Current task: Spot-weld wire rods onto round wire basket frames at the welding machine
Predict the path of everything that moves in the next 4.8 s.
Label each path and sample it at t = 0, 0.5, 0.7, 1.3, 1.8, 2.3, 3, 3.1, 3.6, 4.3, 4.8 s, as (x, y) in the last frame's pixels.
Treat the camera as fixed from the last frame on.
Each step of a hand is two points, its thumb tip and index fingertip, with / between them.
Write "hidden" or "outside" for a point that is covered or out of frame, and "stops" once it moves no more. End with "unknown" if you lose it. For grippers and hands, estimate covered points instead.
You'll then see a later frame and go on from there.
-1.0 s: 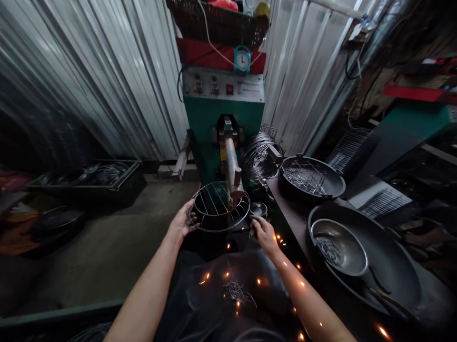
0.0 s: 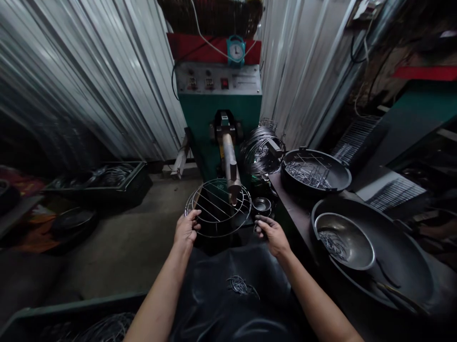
bunch of short wire rods: (241, 286) (241, 286) (241, 286) (241, 286) (241, 286) (241, 286) (244, 302) (245, 304) (244, 301) (248, 298) (244, 299)
left hand: (201, 212)/(192, 216) (202, 212)/(194, 215) (203, 211)/(193, 215) (203, 205)/(195, 210) (203, 203)/(195, 209) (219, 271)/(218, 261) (235, 307)/(241, 298) (235, 305)/(238, 302) (235, 311)/(242, 302) (248, 291)/(249, 291) (252, 304)/(253, 307)
right hand: (258, 221)/(257, 218) (239, 225)/(236, 224) (240, 223)/(237, 223) (238, 213)/(237, 213) (238, 213)/(236, 211) (252, 294)/(251, 284) (253, 302)/(250, 298) (255, 298)/(252, 291) (254, 299)/(251, 296) (256, 303)/(250, 300) (254, 315)/(253, 313)

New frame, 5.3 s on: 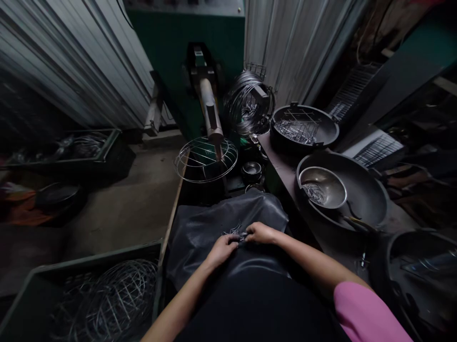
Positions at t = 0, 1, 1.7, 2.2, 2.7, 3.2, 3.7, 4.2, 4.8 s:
left hand: (237, 246)/(244, 239) (221, 217)/(229, 212) unknown
right hand: (247, 241)/(247, 242) (252, 223)/(250, 225) (265, 209)/(262, 205) (263, 207)/(265, 208) (252, 194)/(252, 194) (224, 170)/(223, 171) (225, 166)/(224, 167) (225, 165)/(224, 166) (252, 181)/(250, 182)

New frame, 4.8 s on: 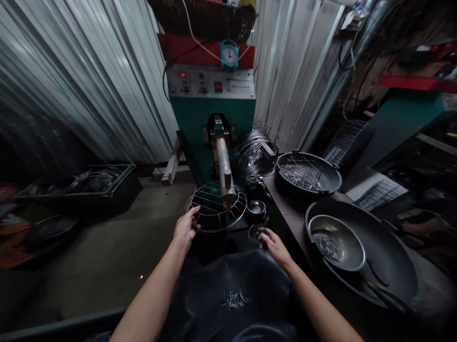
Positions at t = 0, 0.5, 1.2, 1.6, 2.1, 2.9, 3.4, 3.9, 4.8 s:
round wire basket frame: (216, 206) (215, 206) (215, 209) (213, 208) (213, 211) (212, 209) (213, 207) (210, 209) (211, 216)
left hand: (198, 205)/(191, 212) (198, 209)/(191, 212) (197, 212)/(188, 218) (197, 211)/(189, 214) (196, 215)/(189, 218) (197, 214)/(189, 218) (198, 208)/(192, 212) (198, 212)/(191, 218) (191, 219)/(184, 221)
right hand: (259, 234)/(257, 234) (264, 247)/(263, 247) (251, 229)/(249, 228) (256, 231)/(253, 230) (233, 228)/(230, 229) (233, 226)/(230, 225) (232, 217)/(230, 217) (265, 246)/(261, 247) (265, 247)/(267, 248)

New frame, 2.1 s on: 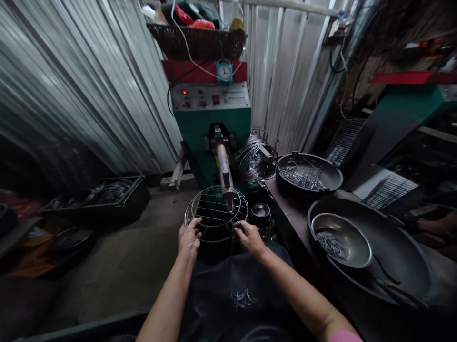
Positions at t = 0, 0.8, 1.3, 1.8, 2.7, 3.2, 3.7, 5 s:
right hand: (235, 229)/(232, 229) (235, 227)/(233, 226) (234, 218)/(232, 219) (268, 246)/(265, 247) (268, 247)/(270, 248) (232, 227)/(231, 228) (233, 224)/(232, 224) (267, 248)/(262, 245)

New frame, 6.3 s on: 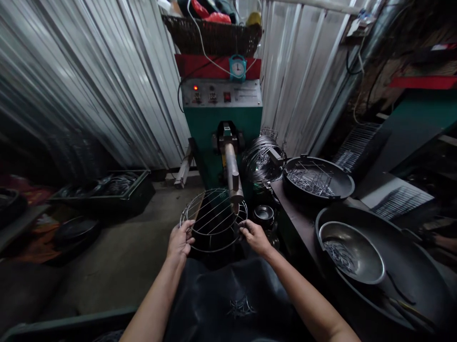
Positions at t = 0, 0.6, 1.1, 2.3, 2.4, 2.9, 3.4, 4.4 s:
left hand: (196, 220)/(186, 228) (196, 218)/(187, 225) (198, 217)/(188, 223) (200, 213)/(193, 220) (200, 213)/(194, 220) (199, 212)/(194, 219) (201, 215)/(196, 217) (198, 228)/(190, 234)
right hand: (240, 229)/(238, 229) (246, 221)/(244, 222) (240, 226)/(239, 226) (241, 221)/(239, 221) (242, 221)/(239, 220) (255, 230)/(251, 228) unknown

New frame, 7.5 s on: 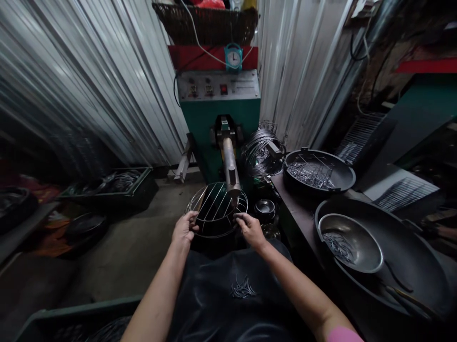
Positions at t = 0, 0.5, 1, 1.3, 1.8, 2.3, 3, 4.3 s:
left hand: (198, 213)/(190, 217) (200, 214)/(192, 215) (200, 213)/(193, 216) (200, 211)/(193, 214) (201, 210)/(195, 215) (201, 213)/(194, 217) (196, 255)/(197, 253) (200, 200)/(197, 202)
right hand: (238, 220)/(233, 218) (238, 220)/(234, 220) (240, 218)/(237, 218) (239, 215)/(237, 215) (244, 221)/(242, 214) (294, 251)/(289, 247) (245, 296)/(246, 296) (259, 301)/(255, 303)

